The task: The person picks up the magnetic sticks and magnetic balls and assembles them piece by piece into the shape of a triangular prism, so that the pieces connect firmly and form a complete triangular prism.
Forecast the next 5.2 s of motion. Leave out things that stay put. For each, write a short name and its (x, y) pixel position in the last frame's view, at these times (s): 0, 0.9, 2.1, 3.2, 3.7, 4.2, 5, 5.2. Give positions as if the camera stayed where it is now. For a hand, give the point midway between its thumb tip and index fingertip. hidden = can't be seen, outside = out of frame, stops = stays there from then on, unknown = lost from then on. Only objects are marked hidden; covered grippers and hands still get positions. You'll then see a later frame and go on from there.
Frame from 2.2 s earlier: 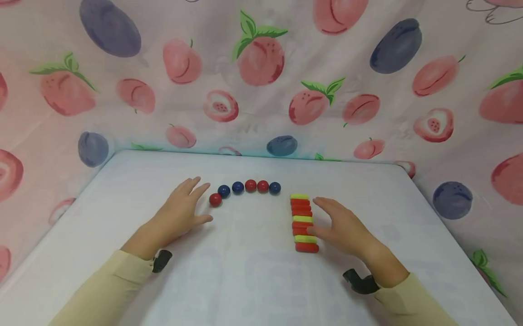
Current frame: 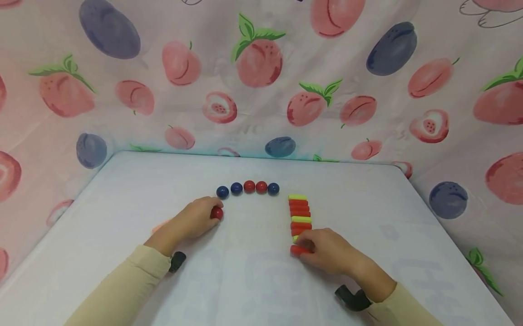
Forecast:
red magnetic ball: (217, 213) (237, 231) (241, 233) hidden hidden hidden hidden hidden
short red magnetic stick: (302, 251) (274, 233) (259, 233) (243, 235) (242, 227) stops
blue magnetic ball: (273, 188) (273, 188) (273, 188) (273, 188) (273, 188) (277, 199) (266, 215) (262, 219)
left hand: (222, 213) (245, 231) (250, 237) (243, 239) (241, 232) stops
right hand: (296, 252) (271, 235) (265, 232) (272, 206) (274, 195) (276, 194) (265, 215) (261, 218)

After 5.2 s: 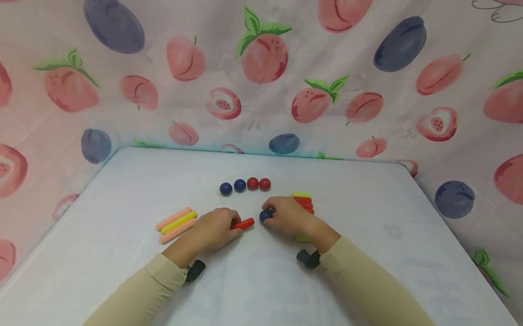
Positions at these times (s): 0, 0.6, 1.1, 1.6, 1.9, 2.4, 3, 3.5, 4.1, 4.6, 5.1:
short red magnetic stick: (244, 224) (244, 226) (240, 232) (237, 230) hidden hidden hidden hidden (228, 237) (228, 238) hidden
blue magnetic ball: (266, 216) (259, 220) (251, 221) (247, 221) (247, 220) (246, 220) (243, 218) stops
short yellow magnetic stick: (304, 239) (304, 239) (304, 239) (304, 239) (304, 239) (304, 239) (305, 237) (306, 237) (309, 242) (303, 239) (283, 223)
left hand: (243, 228) (243, 230) (239, 235) (245, 223) (250, 222) (250, 221) (248, 218) stops
right hand: (265, 215) (259, 219) (256, 220) (263, 217) (281, 214) (296, 224) (307, 232) (307, 239) (309, 242) (303, 240) (283, 223)

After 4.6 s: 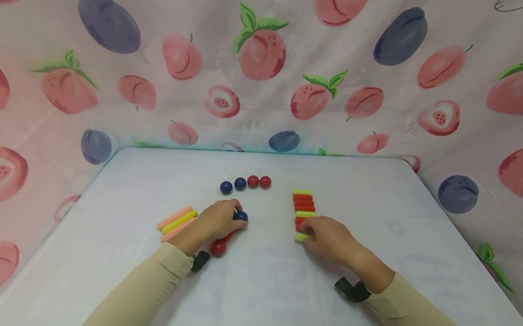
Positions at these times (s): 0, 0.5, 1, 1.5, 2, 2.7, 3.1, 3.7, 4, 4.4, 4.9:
red magnetic ball: (218, 248) (216, 246) (215, 246) (215, 247) (216, 246) (215, 248) (217, 257) (224, 259) (231, 262) (226, 261) (226, 261)
blue magnetic ball: (241, 217) (241, 218) (242, 219) (244, 220) (245, 222) (243, 220) (238, 221) (232, 219) stops
short yellow magnetic stick: (303, 237) (283, 221) (271, 214) (262, 218) (259, 221) (259, 219) (253, 217) (245, 211) stops
right hand: (303, 238) (283, 221) (270, 213) (262, 217) (259, 218) (264, 215) (262, 216) (263, 215) (263, 215) (264, 215) (265, 211)

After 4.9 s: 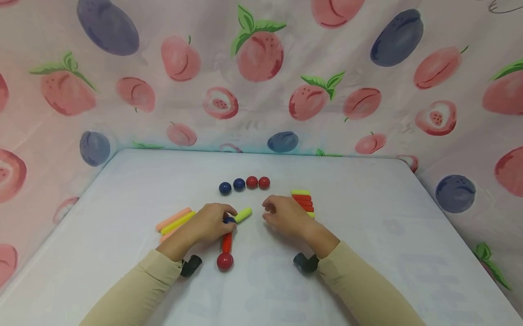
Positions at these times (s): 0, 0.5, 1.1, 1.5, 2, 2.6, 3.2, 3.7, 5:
red magnetic ball: (225, 262) (224, 261) (221, 263) (215, 262) (215, 262) (231, 261) (232, 262) (232, 262) (246, 256)
red magnetic ball: (264, 183) (264, 183) (268, 190) (265, 202) (258, 210) (259, 212) (258, 213) (258, 214) (244, 204)
right hand: (264, 212) (269, 188) (267, 188) (265, 201) (257, 210) (258, 213) (258, 213) (267, 211) (282, 215)

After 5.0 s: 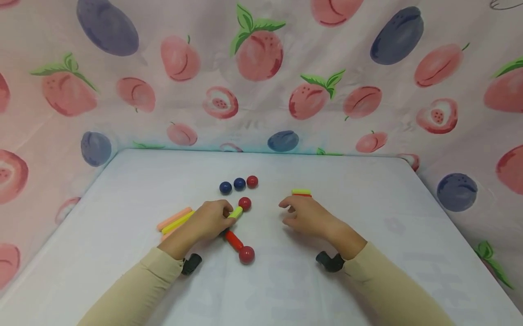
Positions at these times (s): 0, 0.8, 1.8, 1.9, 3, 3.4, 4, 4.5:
red magnetic ball: (247, 255) (247, 255) (246, 255) (245, 256) (244, 258) (245, 258) (250, 253) (258, 241)
short red magnetic stick: hidden (305, 227) (291, 225) (287, 221) (260, 208) (261, 208) (258, 210) (257, 214)
left hand: (236, 217) (236, 217) (236, 217) (236, 217) (237, 219) (232, 229) stops
right hand: (283, 214) (305, 229) (289, 226) (284, 223) (260, 208) (261, 208) (259, 212) (259, 213)

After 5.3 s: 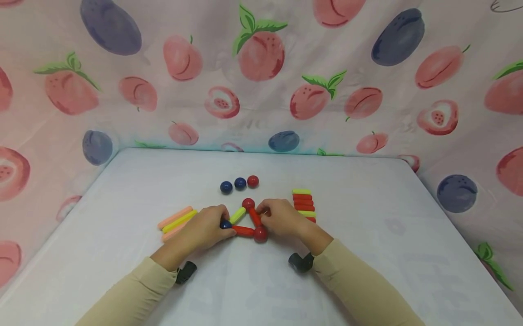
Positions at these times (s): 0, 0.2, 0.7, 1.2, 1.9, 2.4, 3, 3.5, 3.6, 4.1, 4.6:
blue magnetic ball: (226, 225) (225, 226) (226, 226) (233, 233) stops
short red magnetic stick: (311, 220) (311, 220) (311, 220) (311, 220) (311, 220) (311, 220) (305, 223) (302, 226) (300, 228) (287, 219) (278, 225)
right hand: (259, 216) (258, 217) (259, 231) (265, 236) (266, 236) (293, 222) (304, 226) (301, 229) (299, 230) (285, 221) (279, 225)

